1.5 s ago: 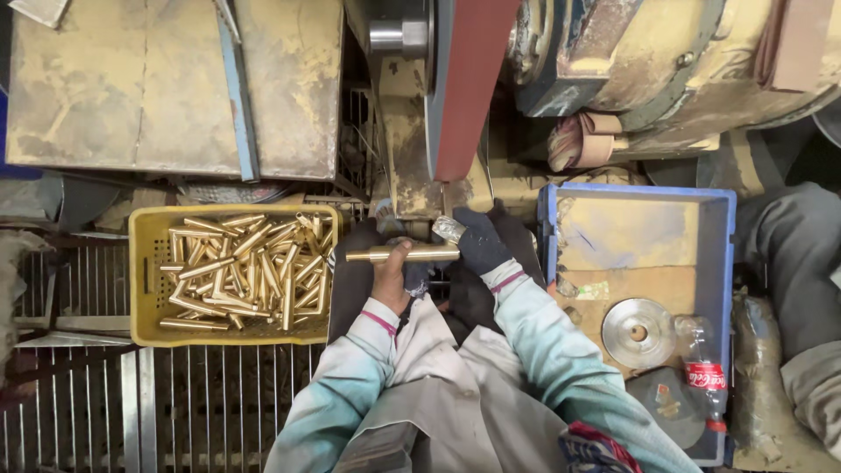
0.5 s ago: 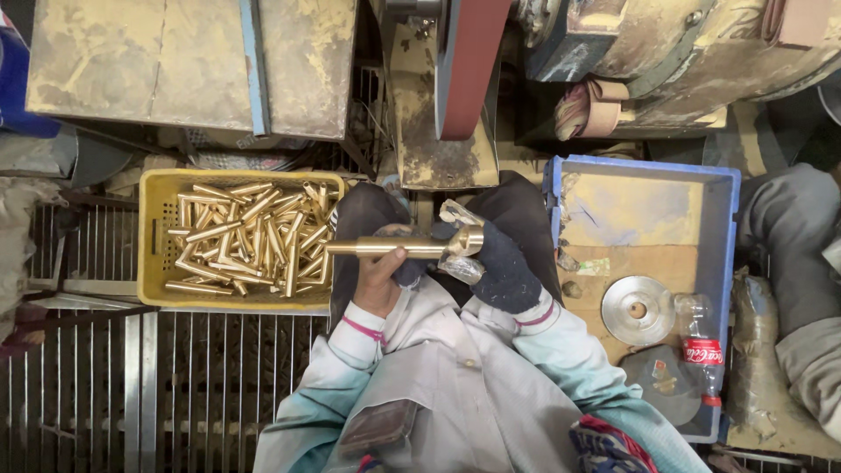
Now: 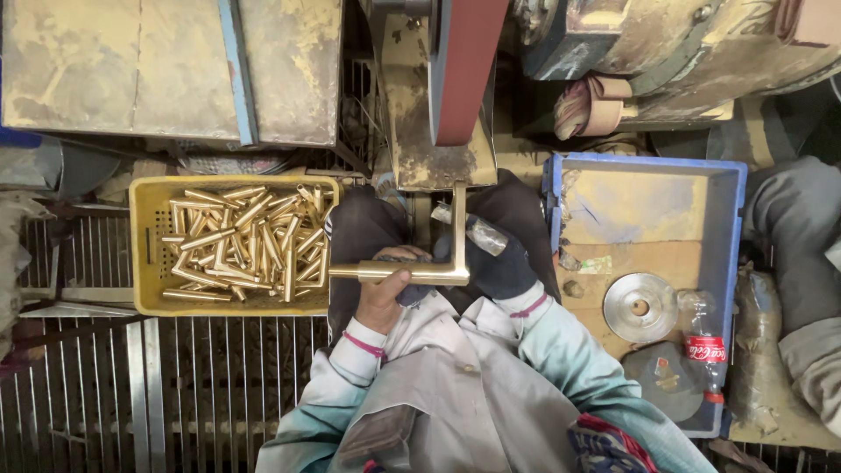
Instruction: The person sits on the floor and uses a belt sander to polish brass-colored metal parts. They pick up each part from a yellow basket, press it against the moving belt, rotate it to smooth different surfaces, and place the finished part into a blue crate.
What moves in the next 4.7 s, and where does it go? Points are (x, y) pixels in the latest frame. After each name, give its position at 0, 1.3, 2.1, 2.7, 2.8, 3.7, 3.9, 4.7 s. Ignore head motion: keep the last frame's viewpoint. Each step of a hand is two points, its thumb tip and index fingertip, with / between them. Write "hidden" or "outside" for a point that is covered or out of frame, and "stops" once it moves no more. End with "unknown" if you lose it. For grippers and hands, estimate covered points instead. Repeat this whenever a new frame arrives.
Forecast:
L-shaped brass lever handle: (431, 272) (438, 190) (436, 174) (430, 163) (428, 163) (451, 275) (447, 292) (430, 340)
dark blue rag: (410, 289) (430, 216) (431, 198) (429, 188) (427, 186) (409, 286) (401, 313) (399, 324)
left hand: (407, 275)/(411, 261) (420, 184)/(419, 183) (420, 160)/(415, 157) (417, 147)/(421, 150) (416, 145)/(420, 148) (441, 293)/(426, 273) (439, 318)/(423, 296) (405, 358)/(406, 325)
right hand: (451, 256)/(448, 228) (451, 186)/(458, 169) (470, 161)/(459, 168) (466, 143)/(456, 153) (464, 141)/(455, 150) (455, 265)/(454, 243) (470, 256)/(452, 244) (467, 312)/(441, 274)

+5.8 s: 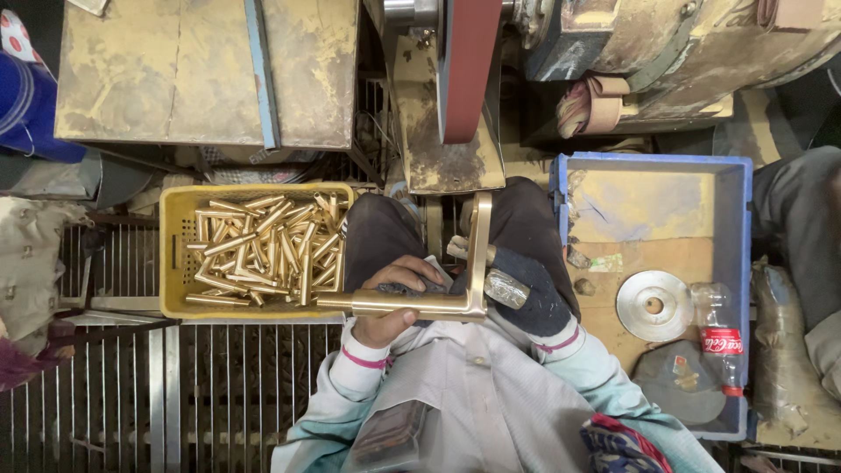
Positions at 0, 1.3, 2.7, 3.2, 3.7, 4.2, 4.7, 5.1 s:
L-shaped brass lever handle: (444, 304) (439, 193) (434, 166) (450, 228) (478, 249) (489, 242) (509, 231) (498, 227)
dark blue rag: (410, 285) (429, 215) (427, 191) (438, 238) (450, 293) (377, 245) (387, 218) (388, 238)
left hand: (417, 314)/(424, 290) (423, 186)/(422, 186) (418, 156)/(425, 157) (452, 248)/(438, 233) (461, 306)/(466, 276) (394, 252)/(368, 220) (400, 219)/(381, 202) (403, 252)/(389, 216)
right hand: (484, 284)/(462, 247) (472, 197)/(468, 177) (449, 174)/(446, 168) (471, 243)/(447, 251) (479, 247)/(460, 258) (496, 236)/(481, 248) (500, 227)/(492, 243) (489, 234)/(481, 236)

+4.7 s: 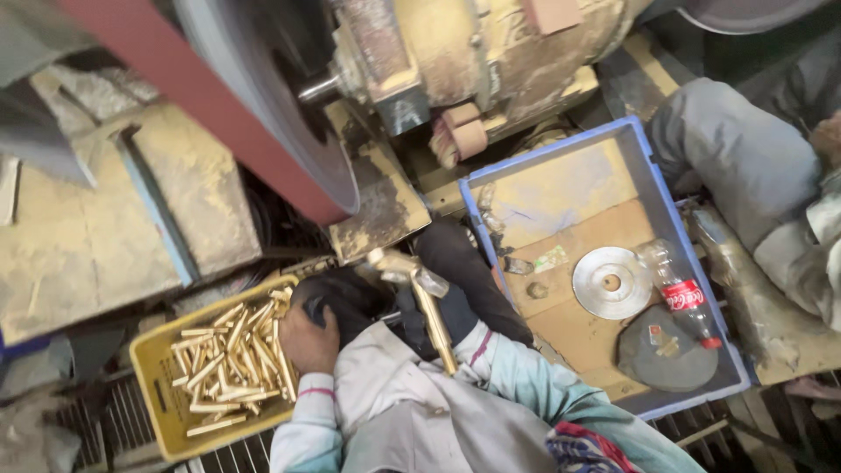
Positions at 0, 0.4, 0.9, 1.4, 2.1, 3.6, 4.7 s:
L-shaped brass lever handle: (420, 286) (409, 287) (407, 291) (381, 303) (380, 324) (362, 240) (370, 233)
dark blue rag: (315, 310) (318, 333) (312, 331) (326, 345) (328, 368) (336, 277) (332, 269)
left hand: (329, 306)/(305, 298) (339, 339)/(310, 312) (326, 326)/(320, 317) (331, 340)/(338, 318) (345, 373)/(336, 338) (355, 269)/(332, 250) (317, 258)/(326, 253)
right hand: (412, 286)/(408, 305) (403, 297)/(396, 302) (397, 305)/(381, 295) (385, 323)/(370, 284) (394, 343)/(378, 306) (370, 255)/(362, 237) (370, 257)/(368, 226)

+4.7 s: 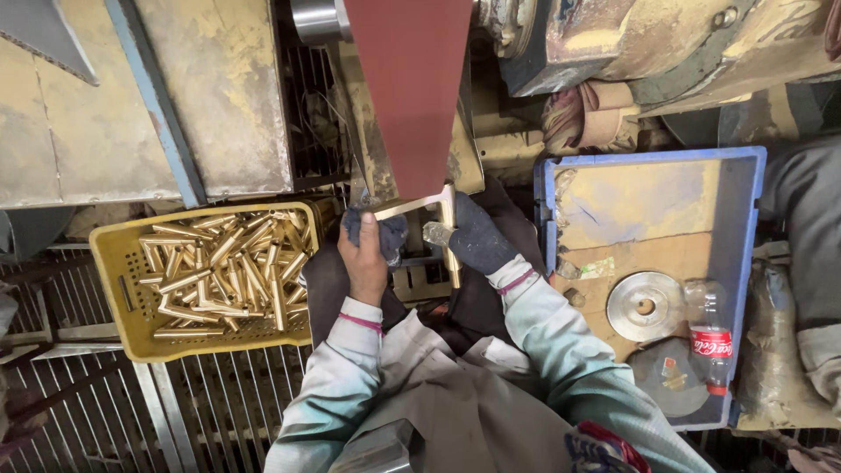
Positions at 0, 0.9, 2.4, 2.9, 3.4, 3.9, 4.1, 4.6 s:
L-shaped brass lever handle: (434, 201) (444, 212) (452, 326) (436, 318) (434, 223) (438, 200) (438, 200) (444, 196)
dark blue rag: (378, 231) (390, 210) (334, 315) (359, 326) (370, 244) (374, 224) (377, 220) (377, 206)
left hand: (366, 216)/(372, 208) (368, 179)/(384, 175) (353, 316)/(321, 290) (388, 344)/(367, 295) (385, 249)/(379, 225) (380, 212)/(379, 202) (379, 207)/(379, 198) (379, 187)/(383, 191)
right hand: (427, 231)/(431, 190) (422, 232)/(441, 195) (468, 334)/(477, 281) (463, 342)/(457, 287) (445, 253)/(444, 218) (434, 231)/(434, 201) (433, 227)/(431, 204) (429, 216)/(432, 204)

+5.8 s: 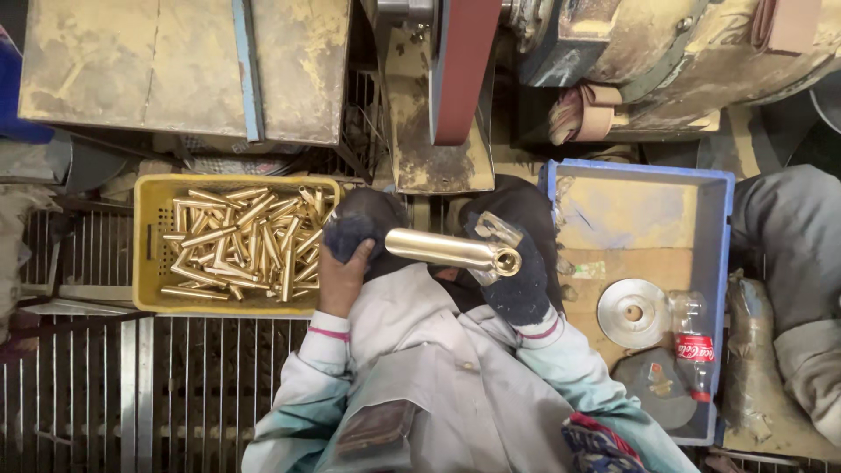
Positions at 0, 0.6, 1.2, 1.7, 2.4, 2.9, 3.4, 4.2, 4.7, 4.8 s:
L-shaped brass lever handle: (460, 251) (476, 237) (484, 192) (483, 179) (453, 177) (483, 177) (474, 172) (488, 175) (465, 170) (471, 170)
dark blue rag: (350, 236) (428, 229) (440, 194) (440, 185) (408, 184) (437, 183) (428, 181) (440, 183) (412, 181) (422, 181)
left hand: (373, 244)/(354, 226) (436, 234)/(436, 209) (449, 190)/(454, 182) (447, 176)/(450, 172) (414, 172)/(419, 173) (443, 172)/(447, 173) (435, 168)/(438, 168) (445, 172)/(448, 170) (420, 168)/(425, 173) (429, 168)/(434, 172)
right hand: (471, 259)/(488, 225) (489, 258)/(503, 219) (487, 218)/(505, 190) (481, 201)/(501, 177) (451, 190)/(462, 172) (478, 193)/(493, 174) (467, 187)/(477, 177) (477, 189)/(486, 181) (449, 181)/(457, 174) (459, 183)/(467, 174)

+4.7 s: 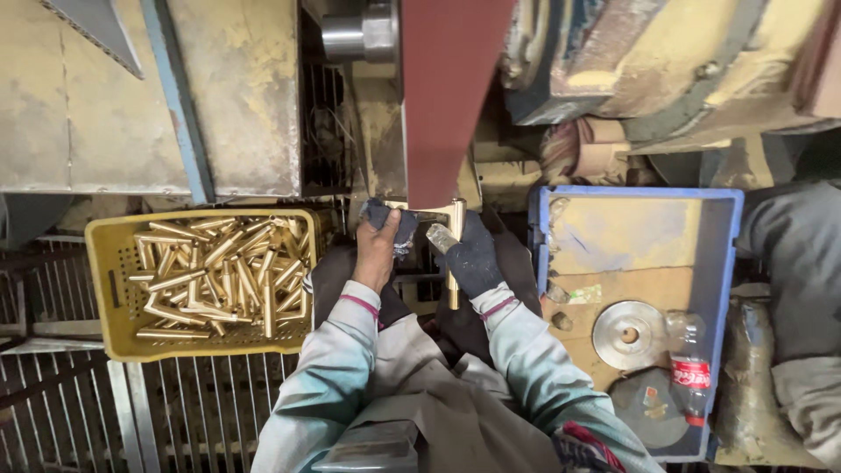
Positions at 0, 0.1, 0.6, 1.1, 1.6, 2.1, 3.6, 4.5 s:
L-shaped brass lever handle: (448, 210) (455, 211) (452, 219) (474, 217) (447, 220) (476, 212) (471, 360) (466, 381)
dark blue rag: (390, 222) (401, 222) (387, 222) (420, 223) (387, 220) (425, 221) (387, 382) (379, 404)
left hand: (398, 207)/(404, 210) (407, 207)/(414, 210) (397, 209)/(403, 211) (426, 209)/(433, 207) (395, 205)/(400, 204) (433, 203)/(438, 200) (414, 413)/(404, 343) (410, 432)/(406, 369)
right hand: (431, 230)/(439, 218) (441, 234)/(450, 220) (430, 233)/(439, 226) (458, 237)/(466, 226) (426, 229)/(437, 225) (464, 238)/(472, 227) (484, 350)/(501, 296) (477, 358)/(478, 336)

